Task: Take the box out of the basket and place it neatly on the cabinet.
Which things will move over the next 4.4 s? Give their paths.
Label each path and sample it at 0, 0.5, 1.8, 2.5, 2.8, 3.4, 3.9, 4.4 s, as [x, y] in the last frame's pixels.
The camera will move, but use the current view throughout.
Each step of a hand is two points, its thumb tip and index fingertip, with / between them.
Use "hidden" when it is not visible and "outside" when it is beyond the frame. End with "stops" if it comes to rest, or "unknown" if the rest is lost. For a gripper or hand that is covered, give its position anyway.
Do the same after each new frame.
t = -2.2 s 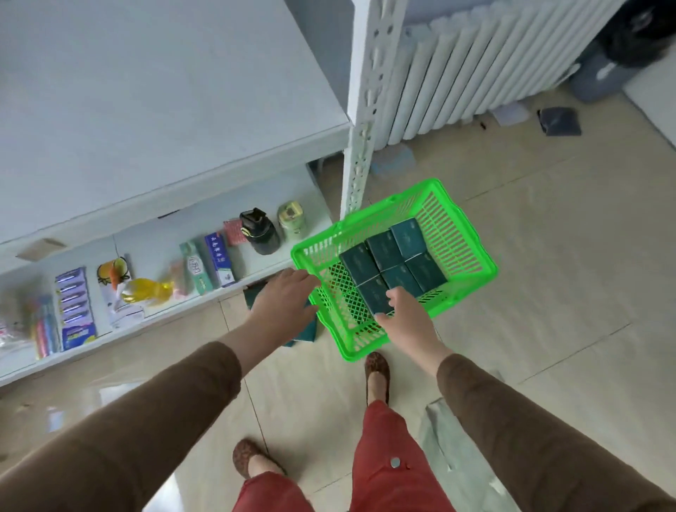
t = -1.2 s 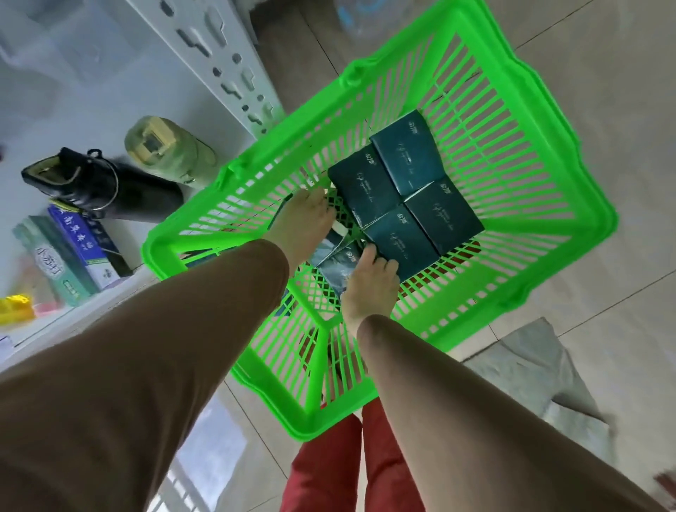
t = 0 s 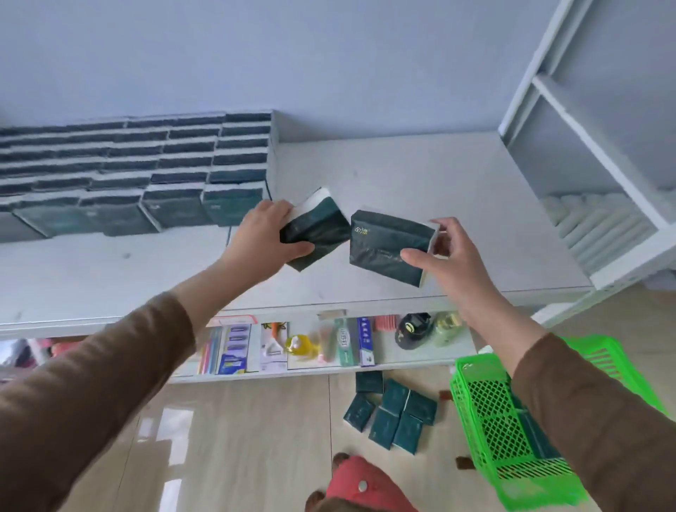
dark green tissue pack: [316, 229] [313, 141] [296, 121] stops
dark green tissue pack: [391, 247] [367, 145] [342, 120] stops
dark green tissue pack: [525, 383] [525, 383] [525, 383] [525, 383] [525, 383] [525, 383] [532, 400] [471, 344]
dark green tissue pack: [545, 428] [545, 428] [545, 428] [545, 428] [545, 428] [545, 428] [557, 427] [549, 354]
left hand: [310, 245]/[295, 224] [304, 145]/[301, 122] [320, 218]/[320, 201] [524, 437]/[527, 420] [549, 429]/[554, 406] [530, 391]/[544, 385] [523, 394]/[528, 384] [466, 353]/[455, 318]
right hand: [401, 254]/[421, 228] [375, 151]/[391, 139] [383, 220]/[387, 202] [621, 463]/[626, 445] [602, 453]/[608, 434] [550, 432]/[557, 424] [555, 439]/[569, 434] [554, 371]/[562, 334]

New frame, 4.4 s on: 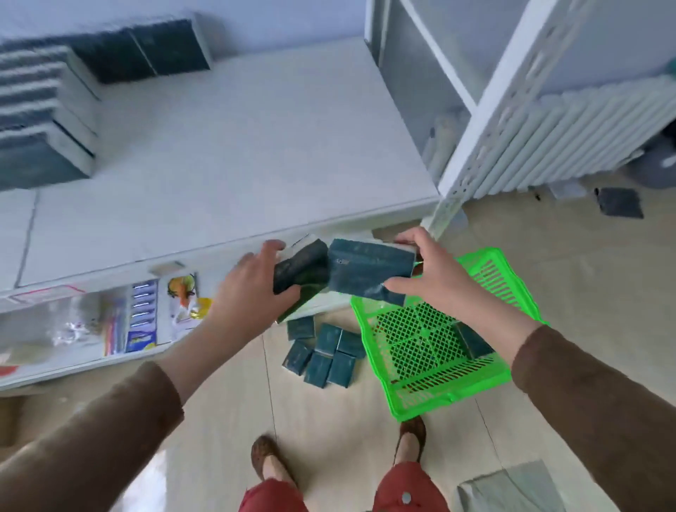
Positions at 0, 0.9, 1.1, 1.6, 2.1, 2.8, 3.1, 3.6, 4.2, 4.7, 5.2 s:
dark green tissue pack: [302, 274] [123, 75] [124, 70] [123, 72] [113, 61] stops
dark green tissue pack: [370, 270] [181, 65] [179, 58] [176, 63] [173, 52] stops
dark green tissue pack: [459, 298] [459, 298] [459, 298] [459, 298] [459, 298] [459, 298] [459, 298] [459, 298] [440, 313] [300, 297] [74, 185]
dark green tissue pack: [474, 340] [474, 340] [474, 340] [474, 340] [474, 340] [474, 340] [474, 340] [474, 340] [468, 321] [371, 282] [166, 164]
left hand: [296, 285]/[285, 250] [87, 72]/[81, 45] [93, 66]/[83, 39] [98, 69]/[83, 41] [113, 150]/[109, 128] [385, 340]/[392, 322] [442, 325]/[450, 305] [460, 297]/[475, 291] [432, 317]/[437, 299] [280, 315]/[275, 291] [59, 202]/[47, 183]
right hand: [384, 287]/[393, 248] [187, 68]/[203, 51] [184, 58]/[199, 43] [180, 66]/[197, 49] [179, 152]/[183, 134] [454, 353]/[461, 339] [489, 347]/[499, 333] [481, 331]/[486, 325] [464, 328]/[478, 318] [377, 306]/[401, 276] [198, 178]/[227, 147]

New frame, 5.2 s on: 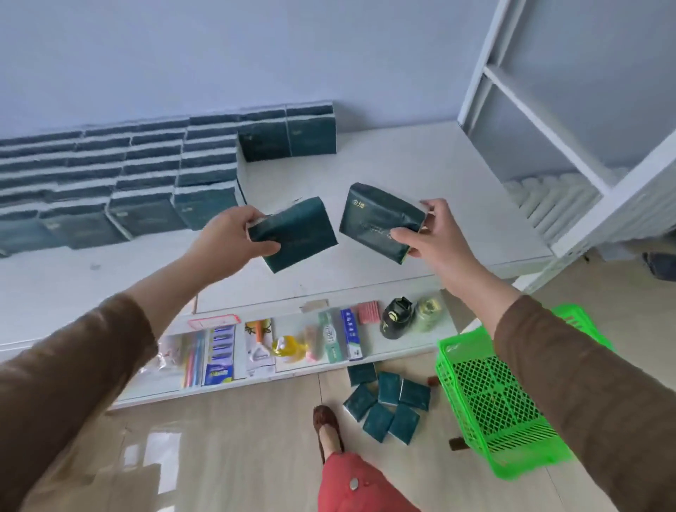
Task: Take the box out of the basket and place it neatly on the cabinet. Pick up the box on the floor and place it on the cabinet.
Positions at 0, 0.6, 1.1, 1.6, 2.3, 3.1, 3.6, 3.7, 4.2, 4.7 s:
dark green tissue pack: [295, 233] [270, 150] [268, 154] [265, 147] stops
dark green tissue pack: [382, 222] [331, 146] [315, 148] [315, 142] stops
dark green tissue pack: [378, 422] [378, 422] [378, 422] [378, 422] [378, 422] [378, 422] [363, 441] [356, 439] [300, 358] [289, 207]
dark green tissue pack: [404, 424] [404, 424] [404, 424] [404, 424] [404, 424] [404, 424] [400, 444] [398, 442] [386, 346] [366, 201]
left hand: [277, 246]/[269, 230] [255, 151]/[254, 131] [255, 157]/[243, 135] [258, 216]/[252, 196] [349, 455]/[353, 430] [380, 431]/[361, 418] [367, 448]/[355, 451] [358, 446]/[347, 449] [300, 377]/[279, 367] [274, 220]/[261, 198]
right hand: [390, 233]/[413, 210] [342, 158]/[351, 143] [323, 153]/[336, 145] [345, 214]/[354, 195] [422, 446]/[423, 431] [396, 421]/[417, 432] [392, 452]/[402, 453] [393, 453]/[403, 451] [390, 369]/[417, 345] [373, 213]/[392, 198]

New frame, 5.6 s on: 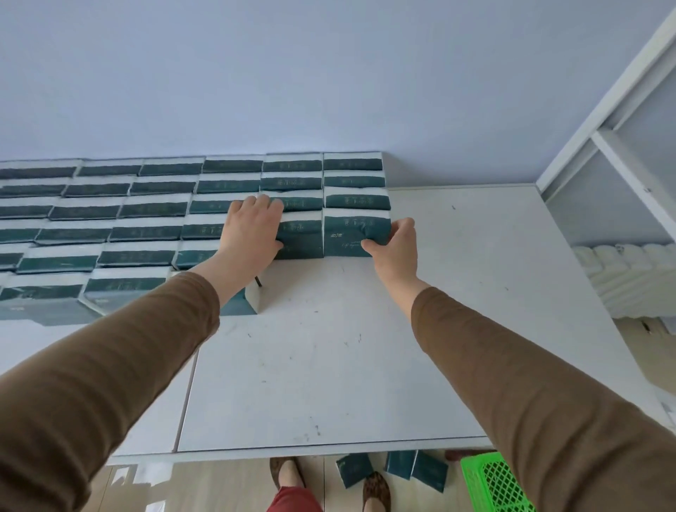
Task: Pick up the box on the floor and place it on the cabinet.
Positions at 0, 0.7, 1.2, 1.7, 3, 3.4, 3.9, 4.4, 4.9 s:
dark green tissue pack: [355, 469] [355, 469] [355, 469] [355, 469] outside [291, 459] [312, 263] [292, 255] [290, 246]
dark green tissue pack: [400, 463] [400, 463] [400, 463] [400, 463] outside [406, 443] [403, 282] [356, 258] [355, 250]
left hand: [279, 245]/[273, 218] [323, 440]/[324, 412] outside [339, 511]/[330, 489] outside outside/[253, 477] [293, 277]/[296, 249] [272, 263]/[269, 229] [275, 307]/[276, 276]
right hand: [365, 242]/[389, 231] [404, 436]/[400, 410] outside [396, 495]/[404, 497] outside outside/[451, 498] [420, 313]/[439, 293] [376, 267]/[388, 241] [391, 313]/[406, 278]

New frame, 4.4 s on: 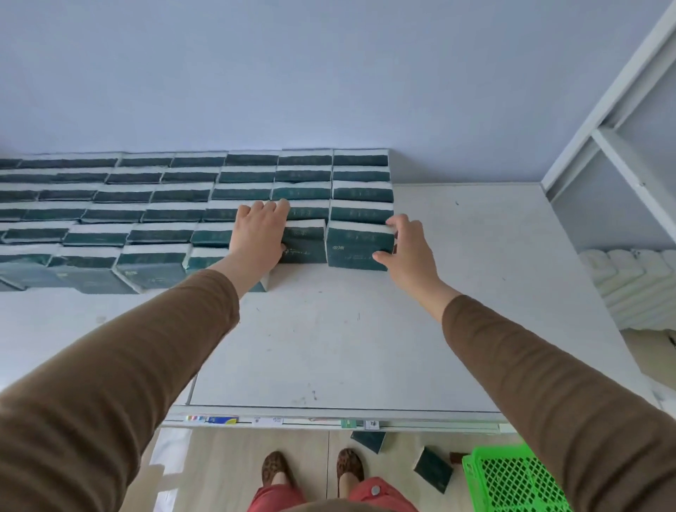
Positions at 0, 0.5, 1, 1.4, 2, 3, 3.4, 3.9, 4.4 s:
dark green tissue pack: [368, 439] [368, 439] [368, 439] [368, 439] [368, 439] [362, 479] outside [279, 462] [306, 273]
dark green tissue pack: [433, 469] [433, 469] [433, 469] [433, 469] [433, 469] [397, 489] outside [405, 490] [396, 295]
left hand: [282, 246]/[280, 214] [281, 281]/[283, 253] outside outside [358, 462]/[355, 441] [355, 488]/[348, 471] outside [263, 464]/[248, 427] [286, 278]/[287, 250]
right hand: [376, 253]/[388, 228] [387, 292]/[402, 261] outside outside [432, 477]/[433, 489] [390, 487]/[400, 483] outside [424, 509]/[448, 481] [412, 313]/[425, 287]

